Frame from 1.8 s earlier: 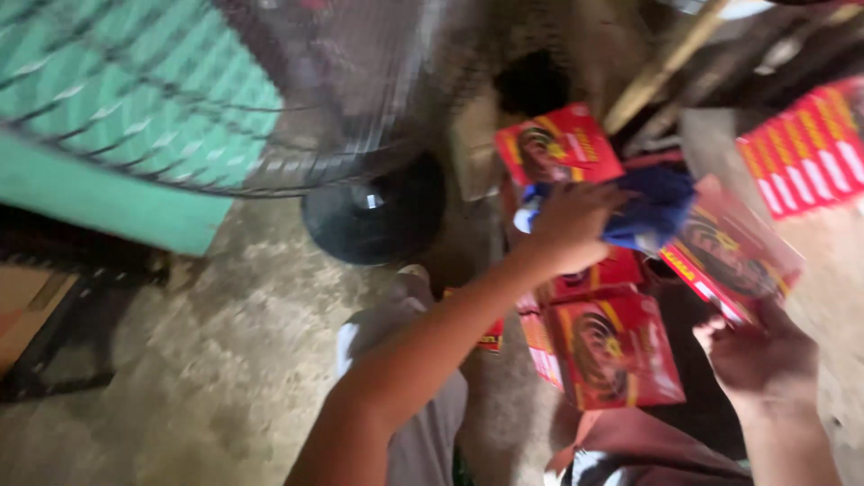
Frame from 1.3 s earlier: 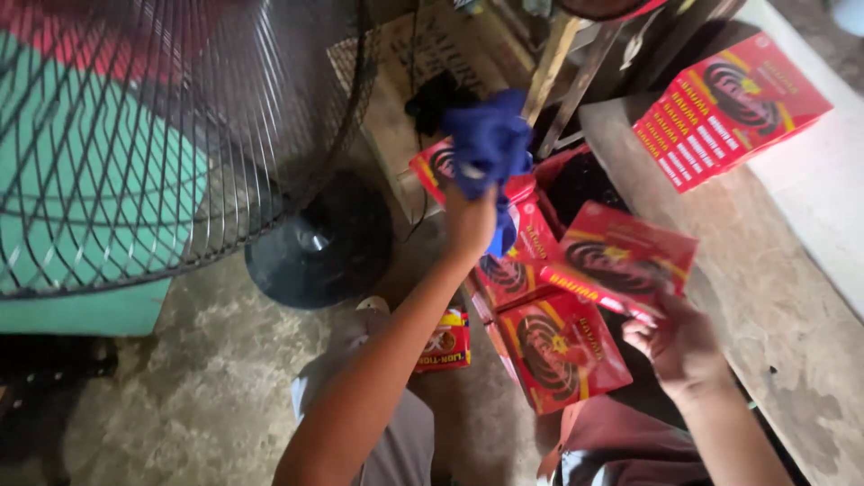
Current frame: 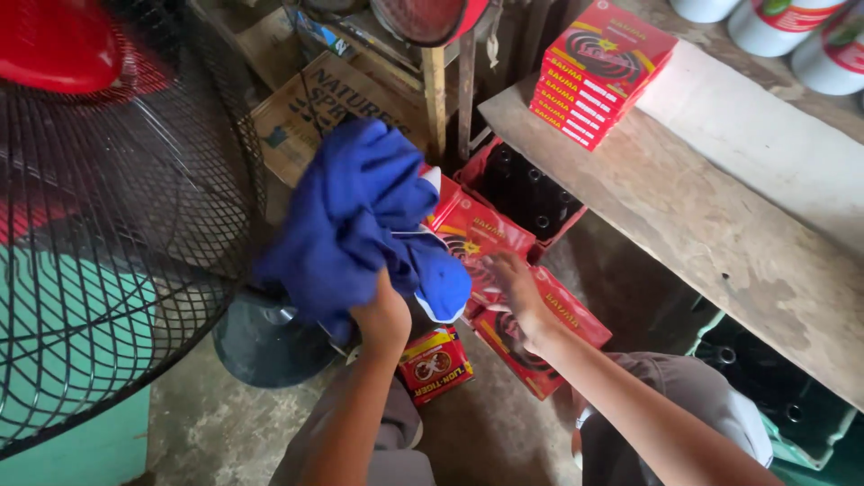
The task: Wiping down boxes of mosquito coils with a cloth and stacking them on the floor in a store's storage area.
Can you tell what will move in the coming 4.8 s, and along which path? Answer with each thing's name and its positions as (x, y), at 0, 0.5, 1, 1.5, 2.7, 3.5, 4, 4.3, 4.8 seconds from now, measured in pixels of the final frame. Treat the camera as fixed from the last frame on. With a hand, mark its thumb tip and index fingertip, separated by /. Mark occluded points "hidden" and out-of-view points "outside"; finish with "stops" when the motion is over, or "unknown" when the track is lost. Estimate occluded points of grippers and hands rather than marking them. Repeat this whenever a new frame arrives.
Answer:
blue cloth: (358, 223) (443, 265) (463, 260) (492, 155) (562, 93) (565, 190) (554, 191) (564, 202) (430, 232)
stack of red mosquito coil boxes: (601, 74) (601, 74) (601, 74) (601, 74) (654, 92) (640, 178) (641, 202) (662, 210) (513, 234)
left hand: (379, 251)/(366, 228) (413, 248)/(391, 214) (479, 274)/(465, 229) (477, 158)/(488, 156) (528, 97)/(544, 87) (535, 204)/(553, 202) (527, 193)/(549, 189) (536, 210)/(552, 204) (421, 234)/(431, 225)
right hand: (489, 268)/(495, 259) (466, 285)/(446, 275) (513, 219)/(486, 233) (645, 158)/(612, 171) (706, 98)/(647, 89) (677, 202)/(643, 195) (675, 224)/(636, 211) (683, 248)/(644, 222) (538, 272)/(519, 263)

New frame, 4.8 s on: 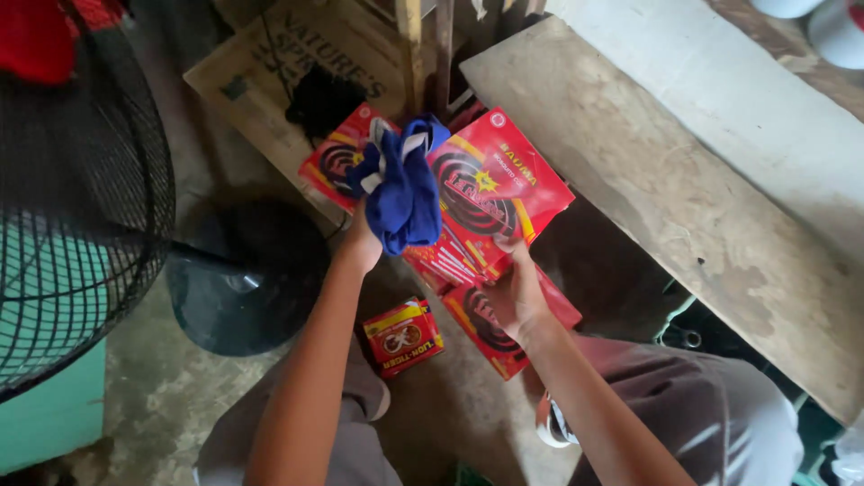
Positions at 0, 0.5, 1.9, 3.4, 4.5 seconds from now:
blue cloth: (398, 186) (417, 185) (337, 191) (322, 213) (583, 291)
stack of red mosquito coil boxes: (486, 196) (485, 207) (535, 279) stops
red mosquito coil box: hidden hidden hidden (379, 122) (387, 144)
left hand: (387, 188)/(400, 179) (387, 189)/(403, 177) (292, 200)/(312, 172) (284, 225)/(303, 203) (571, 319)/(557, 269)
right hand: (504, 240)/(487, 228) (501, 250)/(493, 234) (566, 308)/(572, 304) (404, 150)/(470, 84) outside/(757, 274)

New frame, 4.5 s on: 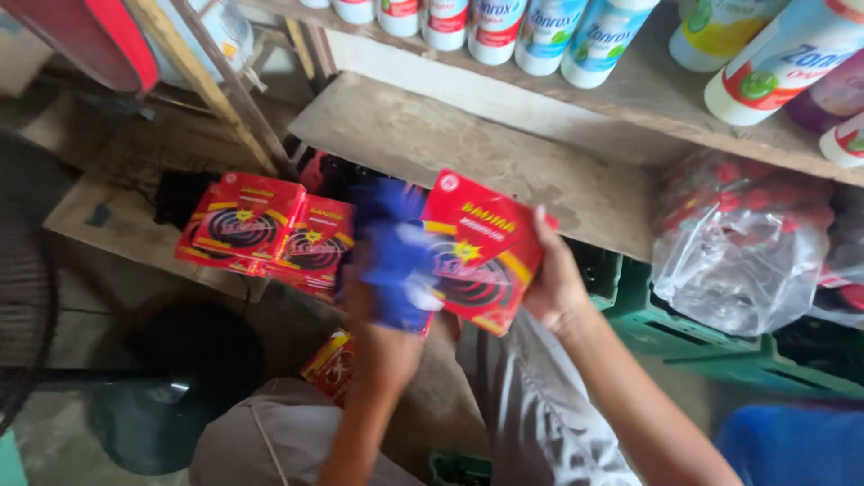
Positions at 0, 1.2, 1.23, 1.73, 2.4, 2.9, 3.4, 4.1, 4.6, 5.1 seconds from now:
blue cloth: (396, 259) (383, 372) (373, 376) (325, 381) (212, 407) (166, 441) (170, 422) (175, 396) (212, 373) (230, 338)
red mosquito coil box: (479, 252) (325, 298) (322, 303) (285, 324) (277, 396) (200, 383) (213, 377) (231, 369) (265, 339) (273, 328)
small red and yellow Lion-Tiger boxes: (331, 366) (331, 366) (331, 366) hidden hidden (348, 376) (305, 352) hidden hidden hidden
left hand: (394, 280)/(375, 251) (415, 421)/(399, 349) (413, 424)/(396, 354) (397, 410)/(363, 347) (237, 398)/(216, 383) (184, 422)/(144, 424) unknown
right hand: (542, 207)/(498, 210) (433, 283)/(393, 288) (429, 286)/(391, 292) (385, 323)/(359, 315) (311, 322)/(283, 344) (363, 367)/(356, 372) (320, 349)/(320, 345) (276, 311)/(263, 325) (290, 327)/(283, 313) (281, 302)/(272, 295)

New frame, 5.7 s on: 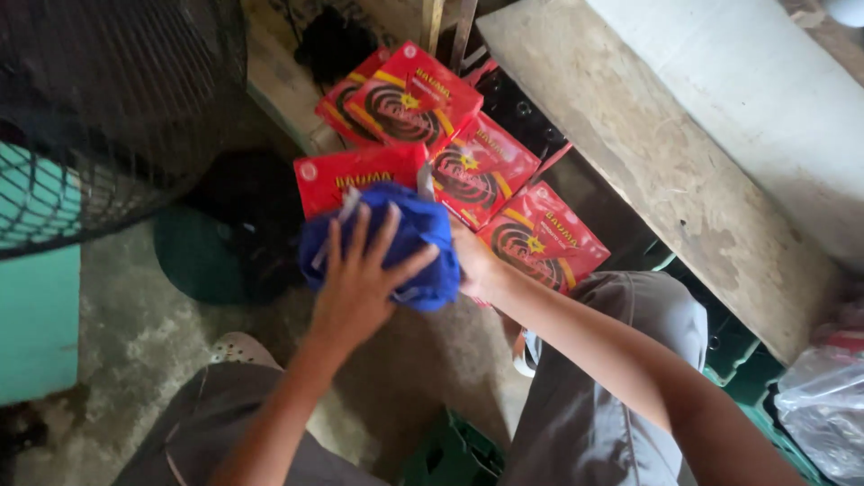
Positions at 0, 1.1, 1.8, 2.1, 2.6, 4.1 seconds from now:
blue cloth: (385, 247) (332, 205) (323, 228) (312, 243) (315, 270) (337, 353)
red mosquito coil box: (365, 189) (391, 269) (370, 262) (368, 279) (384, 301) (357, 270)
left hand: (408, 300)/(435, 247) (384, 242)/(357, 177) (348, 238)/(307, 176) (326, 230)/(305, 219) (353, 288)/(336, 246) (298, 298)/(362, 284)
right hand: (429, 214)/(404, 217) (407, 228)/(384, 227) (394, 230)/(376, 223) (392, 245)/(391, 244) (400, 241)/(403, 230) (412, 254)/(392, 277)

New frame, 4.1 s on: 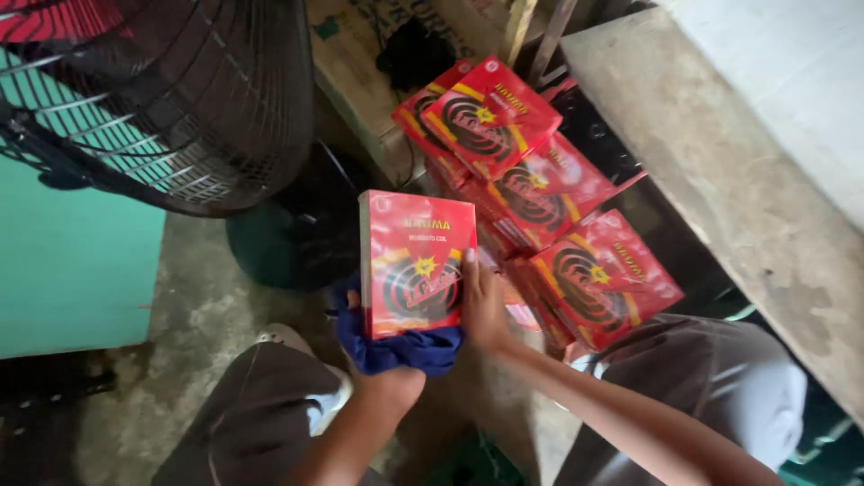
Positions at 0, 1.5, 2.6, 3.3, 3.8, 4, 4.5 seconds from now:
blue cloth: (398, 344) (441, 401) (455, 413) (408, 413) (465, 452) (439, 451) (379, 330)
red mosquito coil box: (419, 266) (431, 326) (481, 326) (482, 358) (484, 393) (500, 430) (459, 390)
left hand: (365, 287)/(427, 279) (439, 382)/(431, 384) (441, 398)/(437, 399) (385, 398)/(381, 378) (471, 461)/(427, 421) (518, 457)/(480, 411) (388, 348)/(389, 352)
right hand: (471, 254)/(447, 276) (458, 345)/(461, 336) (505, 348)/(503, 341) (513, 371)/(510, 357) (531, 416)/(526, 382) (513, 437)/(506, 403) (504, 430)/(497, 397)

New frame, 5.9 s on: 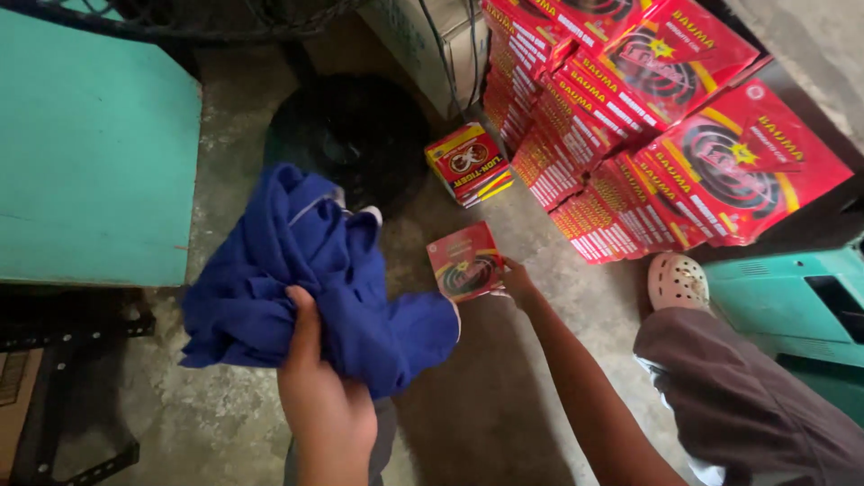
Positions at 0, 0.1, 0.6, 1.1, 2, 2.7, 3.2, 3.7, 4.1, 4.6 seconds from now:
blue cloth: (313, 283) (316, 280) (376, 258) (503, 249) (491, 209) (535, 283) (508, 264) (461, 237) (503, 408) (482, 426)
red mosquito coil box: hidden hidden hidden (732, 153) (650, 249) (435, 270) (468, 287) (531, 274) (502, 272) (460, 324)
left hand: (291, 298)/(307, 268) (300, 298)/(311, 266) (377, 273)/(384, 245) (503, 244)/(534, 247) (476, 226)/(497, 209) (530, 315)/(533, 251) (544, 320)/(545, 236) (510, 302)/(497, 221) (429, 264)/(491, 233) (424, 294)/(474, 262)
right hand: (492, 275)/(491, 258) (494, 271)/(493, 254) (563, 275)/(552, 268) (755, 200)/(726, 212) (704, 288)/(703, 229) (542, 313)/(522, 273) (544, 294)/(528, 259) (566, 282)/(546, 238) (549, 297)/(532, 273) (526, 319)/(509, 306)

